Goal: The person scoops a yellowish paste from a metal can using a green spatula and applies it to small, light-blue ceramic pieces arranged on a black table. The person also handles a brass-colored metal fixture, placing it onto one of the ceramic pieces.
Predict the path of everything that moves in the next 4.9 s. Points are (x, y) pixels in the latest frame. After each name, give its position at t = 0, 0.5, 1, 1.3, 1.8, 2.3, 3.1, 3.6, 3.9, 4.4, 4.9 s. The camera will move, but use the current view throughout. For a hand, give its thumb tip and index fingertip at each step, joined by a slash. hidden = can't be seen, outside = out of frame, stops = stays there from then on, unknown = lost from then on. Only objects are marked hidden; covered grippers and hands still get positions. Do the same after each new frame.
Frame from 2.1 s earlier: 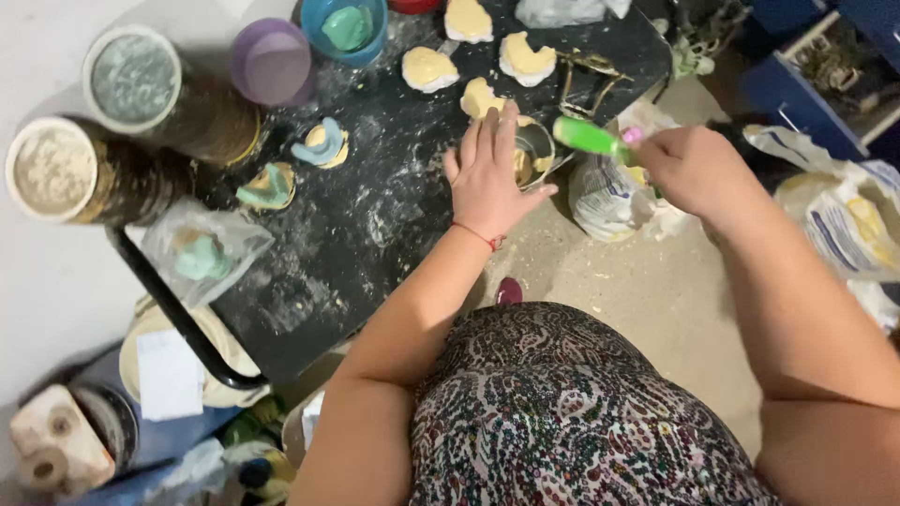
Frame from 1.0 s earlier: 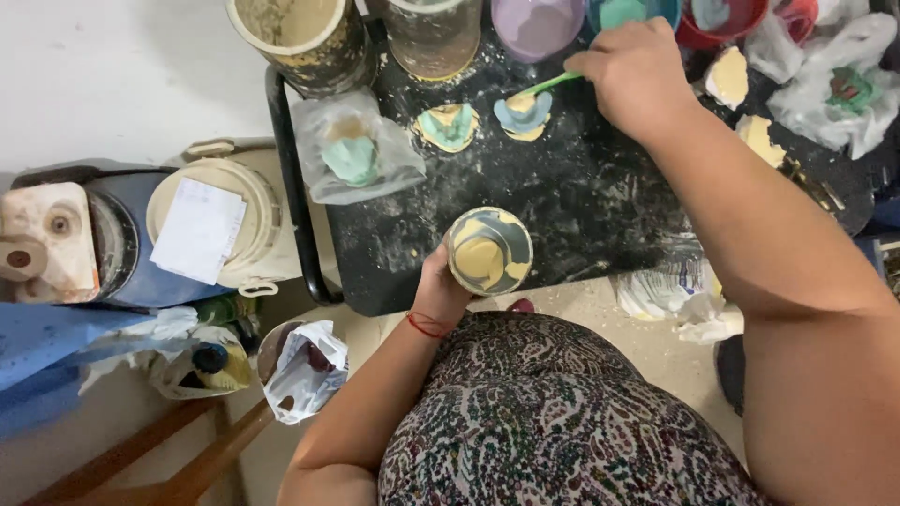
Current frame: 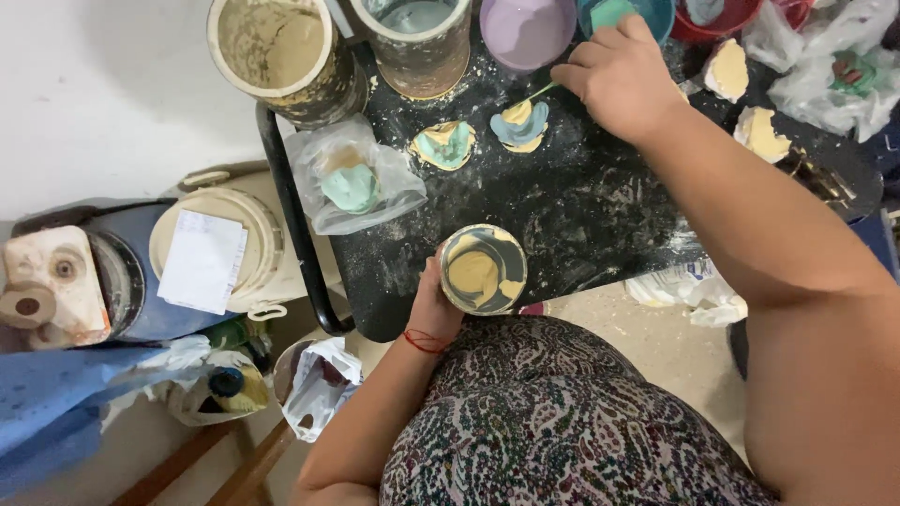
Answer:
small gray mixing cup of yellow paste: (482, 270) (485, 271) (483, 266) (483, 259) (505, 216) (469, 224) (470, 252) (477, 254) (484, 248) (500, 228) (482, 249)
green spatula: (551, 87) (579, 100) (579, 155) (566, 185) (560, 227) (612, 132) (560, 95) (578, 138) (568, 181) (574, 224) (543, 164)
left hand: (437, 252)/(473, 240) (435, 257)/(476, 243) (428, 255)/(473, 242) (426, 249)/(475, 233) (454, 196)/(495, 179) (420, 212)/(464, 193) (421, 236)/(464, 225) (428, 232)/(466, 225) (426, 231)/(469, 215) (453, 200)/(490, 186) (440, 227)/(471, 219)
right hand: (575, 66)/(555, 70) (617, 107)/(591, 93) (591, 175)/(587, 161) (576, 196)/(576, 184) (589, 232)/(573, 224) (636, 148)/(625, 126) (594, 93)/(567, 81) (592, 162)/(586, 144) (571, 199)/(575, 180) (610, 232)/(593, 220) (559, 176)/(550, 164)

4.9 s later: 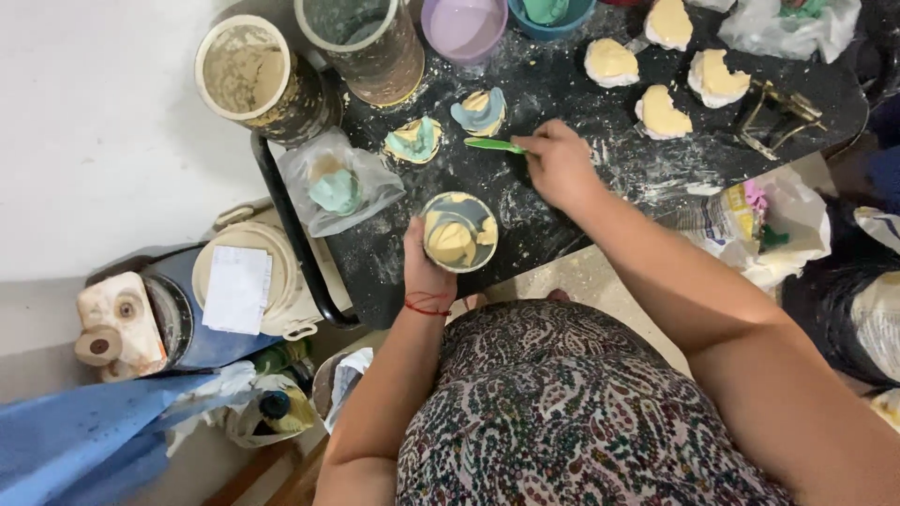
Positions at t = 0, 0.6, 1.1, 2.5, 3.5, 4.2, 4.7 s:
small gray mixing cup of yellow paste: (458, 232) (448, 241) (459, 238) (460, 241) (458, 241) (452, 209) (441, 211)
green spatula: (508, 146) (537, 109) (518, 92) (509, 146) (553, 92) (539, 193) (496, 233)
left hand: (414, 216)/(446, 206) (401, 231)/(433, 219) (412, 224)/(449, 213) (414, 219)/(447, 216) (409, 227)/(450, 217) (419, 198)/(423, 175) (424, 203)/(416, 177)
right hand: (525, 155)/(514, 145) (562, 105)/(540, 98) (499, 113)/(505, 100) (522, 150)/(520, 139) (571, 92)/(568, 82) (556, 195)/(569, 191) (513, 236)/(513, 228)

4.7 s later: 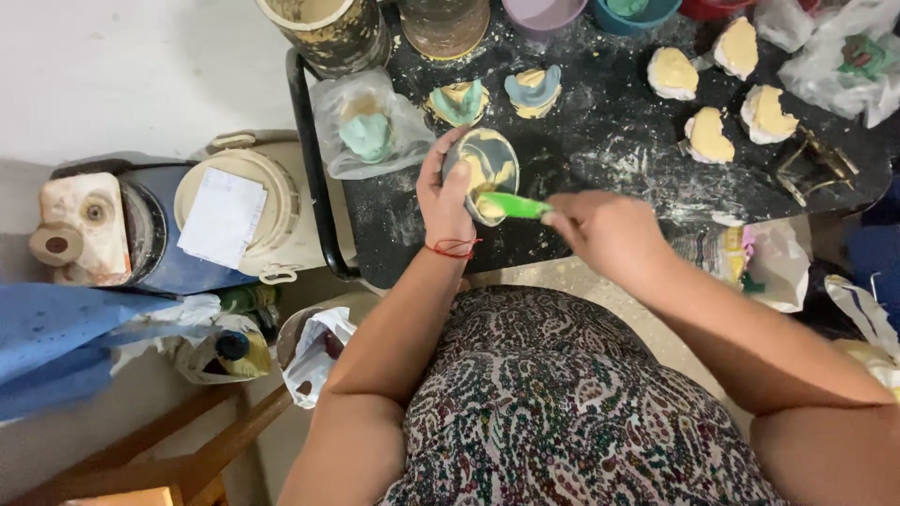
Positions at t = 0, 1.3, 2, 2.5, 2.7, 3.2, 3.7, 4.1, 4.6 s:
small gray mixing cup of yellow paste: (482, 174) (449, 217) (453, 217) stops
green spatula: (532, 209) (519, 55) (535, 39) (535, 50) (540, 54) (544, 48) (552, 58) (554, 57) (524, 56)
left hand: (470, 161)/(464, 134) (411, 198)/(435, 182) (417, 196)/(438, 180) (416, 197)/(442, 183) (418, 196)/(442, 184) (420, 197)/(442, 183) stops
right hand: (549, 215)/(549, 208) (547, 22)/(546, 30) (550, 14)/(539, 13) (595, 38)/(562, 37) (579, 38)/(560, 41) (591, 34)/(569, 37) (590, 61)/(579, 56) (598, 60)/(590, 66) (558, 29)/(545, 31)

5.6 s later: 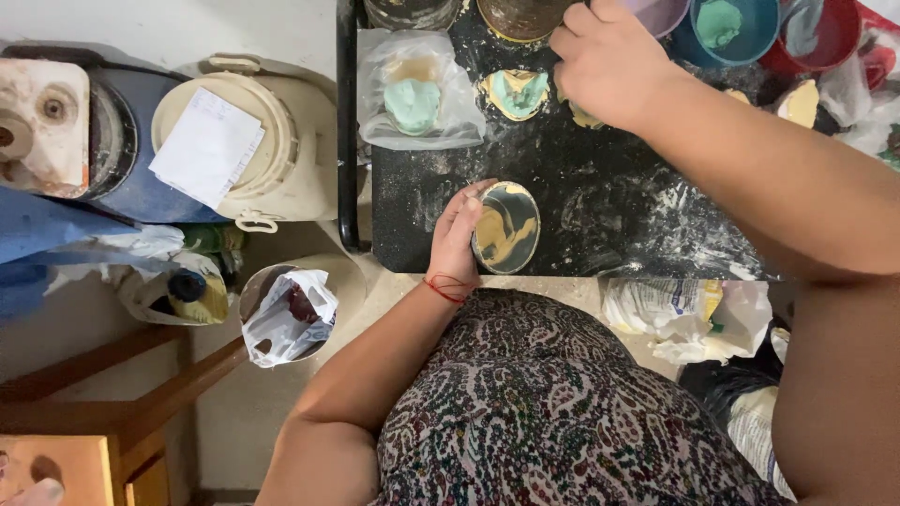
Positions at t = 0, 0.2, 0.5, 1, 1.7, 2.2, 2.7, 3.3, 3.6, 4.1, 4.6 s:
small gray mixing cup of yellow paste: (503, 228) (503, 229) (504, 228) (508, 230) (510, 235) (517, 236) (528, 232) (543, 213) (493, 195) (482, 210) (506, 215)
green spatula: hidden hidden hidden hidden (615, 64) (652, 76) (649, 136) (609, 231) (622, 204) (560, 115) (588, 152)
left hand: (476, 200)/(494, 184) (475, 202)/(493, 186) (474, 200)/(494, 186) (479, 201)/(499, 188) (484, 204)/(501, 190) (489, 203)/(509, 191) (497, 199)/(522, 187) (517, 169)/(547, 176) (455, 156)/(488, 157) (447, 171)/(478, 178) (473, 170)/(505, 187)
right hand: (580, 75)/(577, 78) (575, 76)/(582, 77) (605, 54)/(595, 63) (593, 57)/(586, 55) (659, 53)/(647, 56) (686, 80)/(681, 79) (684, 147)/(657, 138) (640, 247)/(624, 236) (633, 222)/(625, 203) (556, 138)/(562, 118) (588, 178)/(589, 157)

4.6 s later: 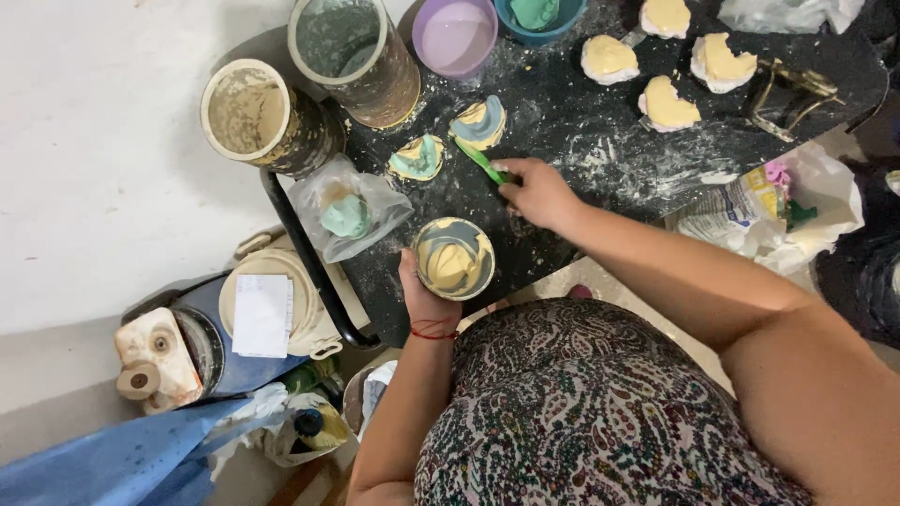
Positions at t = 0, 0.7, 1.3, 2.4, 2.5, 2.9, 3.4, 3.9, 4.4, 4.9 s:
small gray mixing cup of yellow paste: (453, 259) (460, 263) (482, 231) (579, 262) (567, 269) (528, 300) (382, 355) (345, 368) (329, 361) (351, 330)
green spatula: (491, 170) (543, 138) (543, 196) (550, 259) (554, 241) (506, 291) (393, 349) (339, 397) (363, 380) (401, 343)
left hand: (402, 243)/(441, 236) (406, 248)/(444, 240) (433, 211)/(463, 193) (529, 245)/(555, 216) (540, 257)/(539, 234) (482, 299)/(490, 273) (334, 374)/(349, 313) (307, 367)/(316, 333) (302, 365)/(300, 329) (302, 336)/(320, 306)
right hand: (502, 190)/(496, 171) (564, 149)/(546, 132) (575, 198)/(562, 197) (575, 227)/(551, 242) (601, 215)/(558, 222) (527, 264)/(512, 277) (437, 351)/(411, 346) (362, 396)/(355, 391) (387, 406)/(383, 392) (418, 354)/(416, 348)

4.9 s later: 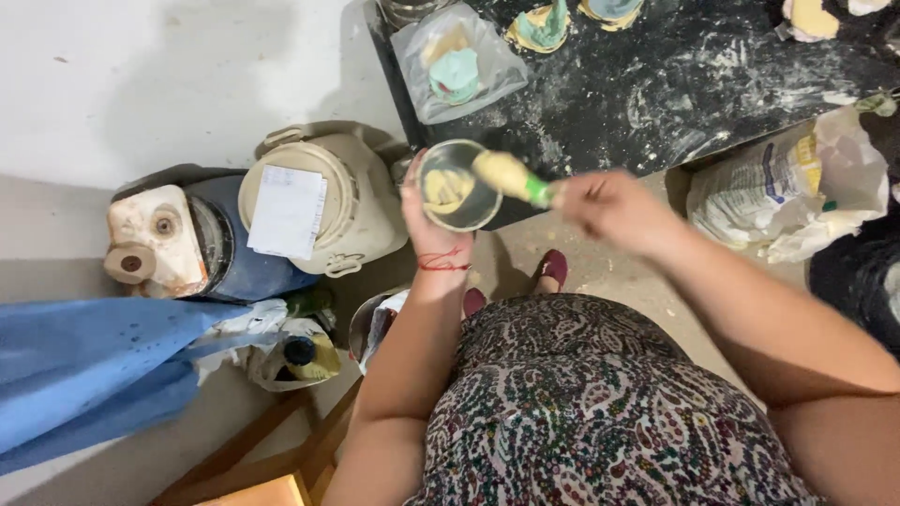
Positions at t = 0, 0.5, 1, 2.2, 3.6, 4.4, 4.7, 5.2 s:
small gray mixing cup of yellow paste: (458, 186) (459, 242) (455, 251) (460, 251) (473, 168) (451, 221) (452, 224) (455, 207)
green spatula: (534, 190) (541, 140) (556, 144) (553, 131) (519, 214) (549, 132) (537, 129) (550, 169)
left hand: (409, 180)/(425, 156) (402, 238)/(417, 212) (412, 243)/(431, 219) (413, 234)/(433, 215) (447, 166)/(441, 136) (407, 213)/(417, 192) (411, 209)/(424, 190) (412, 190)/(433, 172)
right hand: (559, 199)/(546, 201) (579, 135)/(582, 141) (577, 137)/(587, 148) (571, 135)/(568, 126) (539, 216)/(534, 211) (568, 141)/(564, 127) (556, 134)/(551, 119) (566, 184)/(562, 166)

